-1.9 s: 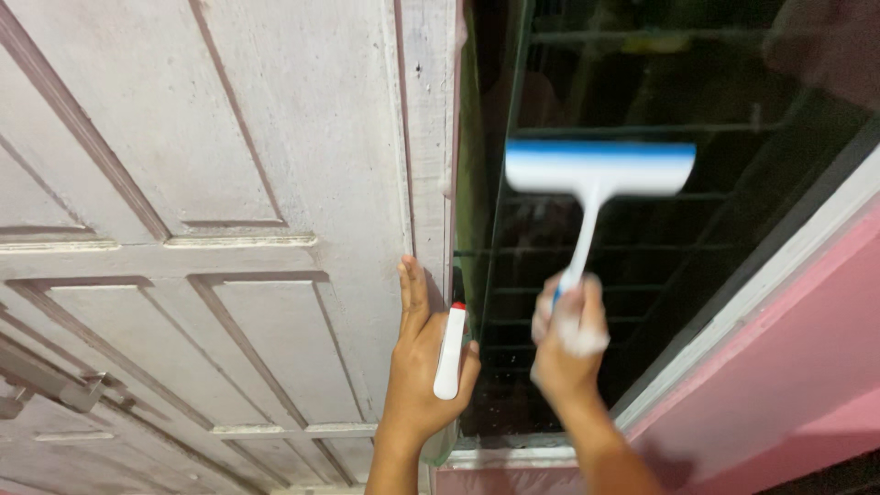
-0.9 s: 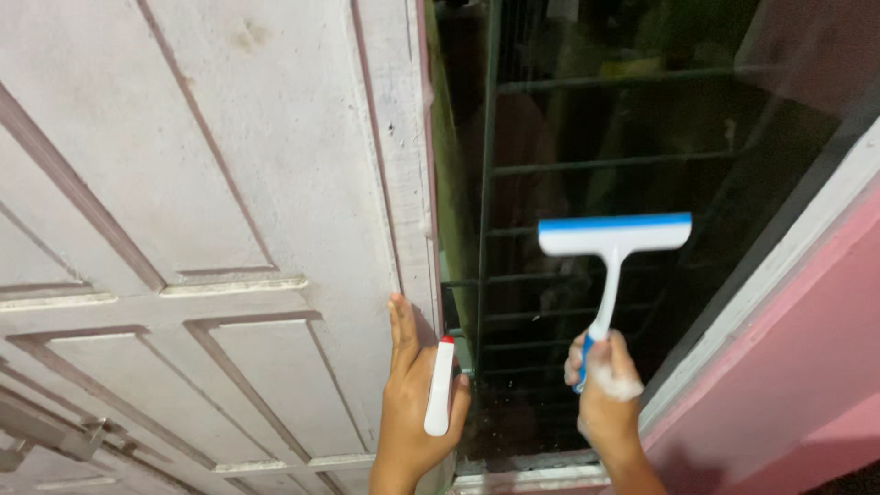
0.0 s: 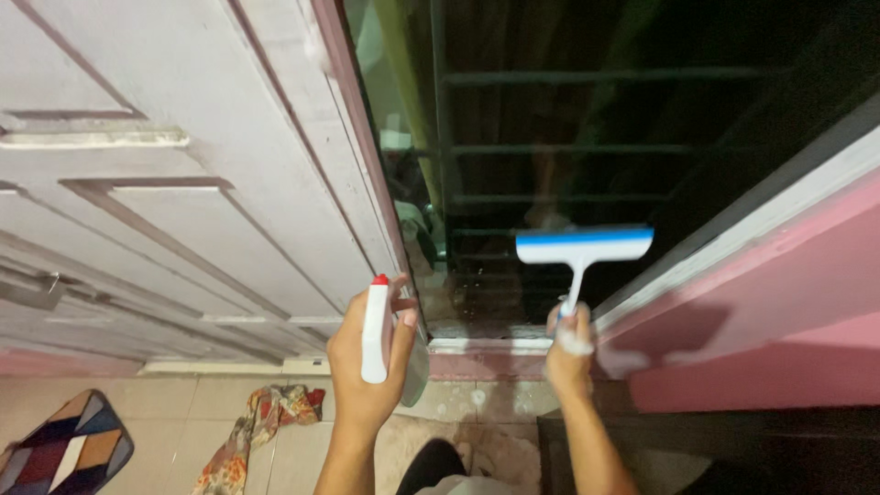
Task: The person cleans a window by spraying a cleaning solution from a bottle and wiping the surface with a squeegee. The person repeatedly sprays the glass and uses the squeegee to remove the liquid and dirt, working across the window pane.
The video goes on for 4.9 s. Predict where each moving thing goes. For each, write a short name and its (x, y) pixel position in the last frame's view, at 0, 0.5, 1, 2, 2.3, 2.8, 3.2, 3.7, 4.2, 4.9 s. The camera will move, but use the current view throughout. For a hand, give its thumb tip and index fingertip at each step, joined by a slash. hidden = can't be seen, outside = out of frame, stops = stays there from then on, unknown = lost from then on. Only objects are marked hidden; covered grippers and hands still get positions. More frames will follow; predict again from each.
spray bottle with white head and red nozzle: (378, 333) (390, 323) (385, 329) (387, 336) (400, 338) (431, 338) (440, 334) (441, 334) (441, 335) (434, 344)
white and blue squeegee: (579, 271) (570, 224) (534, 299) (458, 284) (538, 298) (603, 285) (595, 290) (639, 247) (615, 291) (610, 261)
left hand: (408, 312)/(396, 281) (421, 309)/(411, 281) (418, 318)/(409, 291) (419, 326)/(410, 296) (432, 329)/(427, 301) (464, 335)/(458, 302) (474, 330)/(467, 299) (475, 330)/(468, 299) (474, 332)/(468, 302) (464, 344)/(462, 317)
right hand: (570, 313)/(558, 316) (564, 288)/(547, 291) (529, 341)/(521, 335) (509, 307)/(523, 295) (579, 328)/(594, 321) (610, 331)/(606, 331) (582, 331)/(570, 332) (615, 303)/(600, 304) (601, 332)/(585, 331) (589, 313)/(571, 317)

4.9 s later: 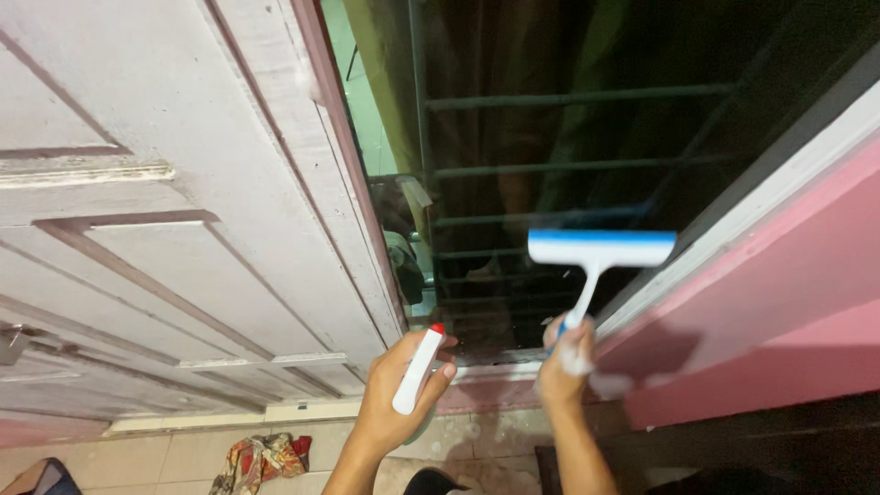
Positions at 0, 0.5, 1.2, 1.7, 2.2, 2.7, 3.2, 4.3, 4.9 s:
spray bottle with white head and red nozzle: (419, 371) (406, 375) (416, 377) (409, 380) (376, 395) (371, 398) (368, 399) outside outside
white and blue squeegee: (593, 275) (530, 307) (603, 256) (610, 120) (524, 275) (446, 93) (493, 274) (589, 277) (599, 272)
left hand: (450, 369)/(447, 341) (438, 373)/(434, 344) (447, 374)/(443, 342) (439, 377)/(437, 345) (408, 388)/(402, 359) (404, 387)/(397, 357) (402, 384)/(392, 352) (592, 471)/(590, 412) outside
right hand: (575, 329)/(559, 334) (529, 351)/(514, 356) (583, 312)/(562, 318) (592, 244)/(566, 255) (507, 337)/(487, 342) (461, 234)/(442, 257) (509, 337)/(492, 336) (573, 334)/(548, 341) (564, 347)/(538, 354)

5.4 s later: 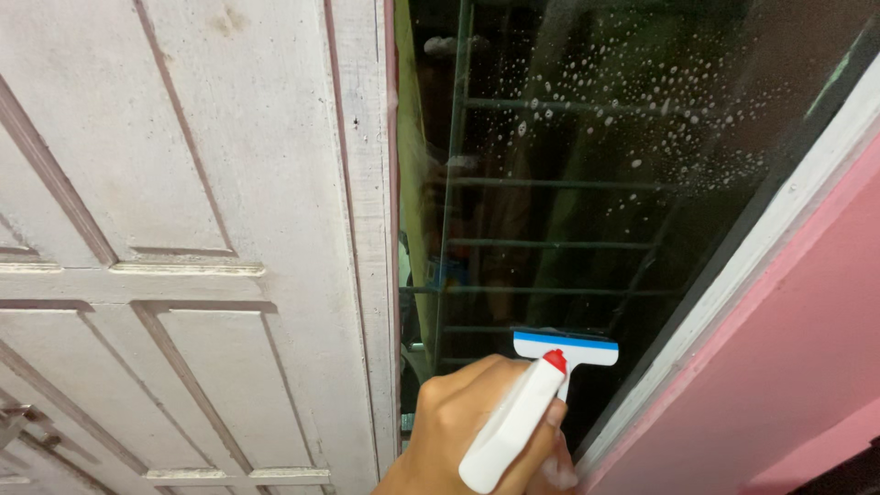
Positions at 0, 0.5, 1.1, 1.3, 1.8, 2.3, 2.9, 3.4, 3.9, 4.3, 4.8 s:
spray bottle with white head and red nozzle: (513, 424) (419, 396) (435, 413) (460, 423) (476, 426) (409, 419) (384, 426) (388, 425) (382, 424) (388, 428) (403, 417)
white and blue squeegee: (569, 367) (564, 376) (559, 379) (560, 382) (557, 381) (560, 380) (450, 332) (544, 355) (575, 354) (475, 297) (591, 338)
left hand: (556, 404)/(554, 383) (453, 355)/(447, 334) (462, 381)/(459, 371) (487, 395)/(482, 381) (502, 405)/(499, 388) (429, 392)/(425, 387) (404, 398)/(397, 380) (407, 399)/(400, 380) (402, 397)/(397, 379) (409, 401)/(405, 383) (426, 392)/(421, 372)
right hand: (548, 429)/(527, 436) (558, 436)/(536, 443) (555, 441)/(535, 444) (554, 441)/(536, 445) (548, 444)/(537, 447) (541, 434)/(542, 436) (509, 365)/(529, 353) (545, 405)/(554, 401) (563, 401)/(572, 402) (522, 343)/(536, 341) (586, 391)/(573, 396)

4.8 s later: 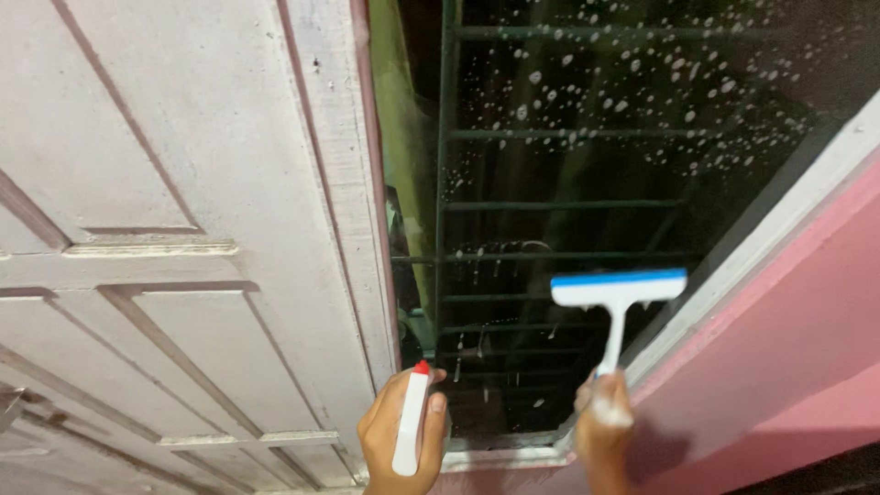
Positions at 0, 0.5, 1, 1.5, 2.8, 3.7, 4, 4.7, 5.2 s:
spray bottle with white head and red nozzle: (411, 421) (450, 399) (457, 388) (446, 377) (375, 425) (404, 417) (420, 413) (406, 394) (395, 415)
white and blue squeegee: (617, 312) (833, 81) (794, 222) outside outside (659, 171) (554, 329) (497, 333) (633, 230)
left hand: (435, 391)/(429, 368) (484, 372)/(476, 344) (498, 360)/(483, 324) (496, 347)/(478, 305) (420, 390)/(407, 362) (441, 394)/(426, 359) (455, 389)/(443, 363) (440, 377)/(424, 352) (427, 393)/(414, 363)
right hand: (611, 371)/(597, 375) (774, 239)/(733, 257) (749, 338)/(711, 342) (870, 189)/(823, 212) (611, 192)/(601, 205) (636, 292)/(609, 303) (549, 384)/(531, 394) (502, 384)/(487, 394) (611, 319)/(587, 328)

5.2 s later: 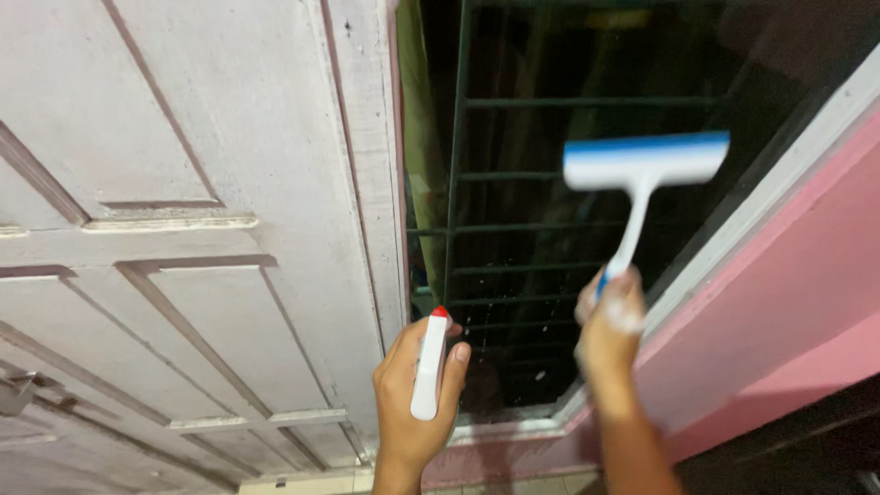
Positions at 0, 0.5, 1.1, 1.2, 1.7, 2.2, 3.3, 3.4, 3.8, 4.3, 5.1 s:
spray bottle with white head and red nozzle: (430, 366) (441, 373) (463, 369) (468, 365) (451, 365) (425, 361) (401, 363) (406, 363) (411, 361) (422, 369) (443, 371)
white and blue squeegee: (641, 197) (716, 146) (625, 287) (690, 235) (612, 326) (557, 248) (507, 314) (539, 269) (527, 332) (572, 203) (623, 185)
left hand: (460, 345)/(446, 319) (472, 353)/(459, 328) (497, 352)/(485, 329) (498, 351)/(487, 328) (481, 348)/(473, 324) (455, 341)/(442, 320) (430, 342)/(415, 321) (433, 341)/(419, 323) (440, 341)/(428, 321) (453, 351)/(441, 329) (475, 356)/(464, 332)
right hand: (620, 280)/(597, 290) (691, 253)/(655, 263) (622, 348)/(598, 353) (665, 316)/(636, 324) (611, 363)/(588, 369) (544, 310)/(530, 316) (502, 368)/(496, 375) (523, 331)/(512, 340) (517, 373)/(506, 384) (549, 286)/(530, 293) (595, 274)/(572, 281)

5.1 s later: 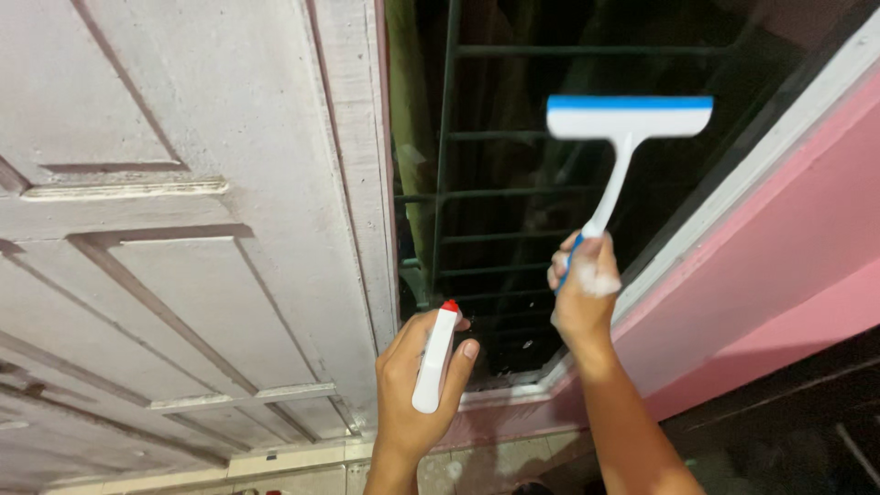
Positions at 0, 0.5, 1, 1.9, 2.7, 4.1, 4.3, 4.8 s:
spray bottle with white head and red nozzle: (435, 359) (436, 357) (427, 349) (413, 358) (420, 362) (401, 373) (398, 371) (392, 366)
white and blue squeegee: (624, 150) (607, 247) (585, 298) (650, 230) (595, 189) (547, 238) (573, 190) (524, 292)
left hand: (470, 342)/(457, 316) (471, 341)/(457, 316) (462, 331)/(449, 309) (446, 339)/(432, 315) (452, 344)/(436, 320) (433, 350)/(418, 328) (429, 349)/(415, 328) (425, 343)/(411, 321)
right hand: (593, 247)/(567, 255) (582, 310)/(570, 316) (590, 343)/(565, 350) (629, 295)/(600, 302) (571, 273)/(545, 285) (534, 303)/(514, 315) (555, 269)/(529, 278) (525, 345)/(512, 355)

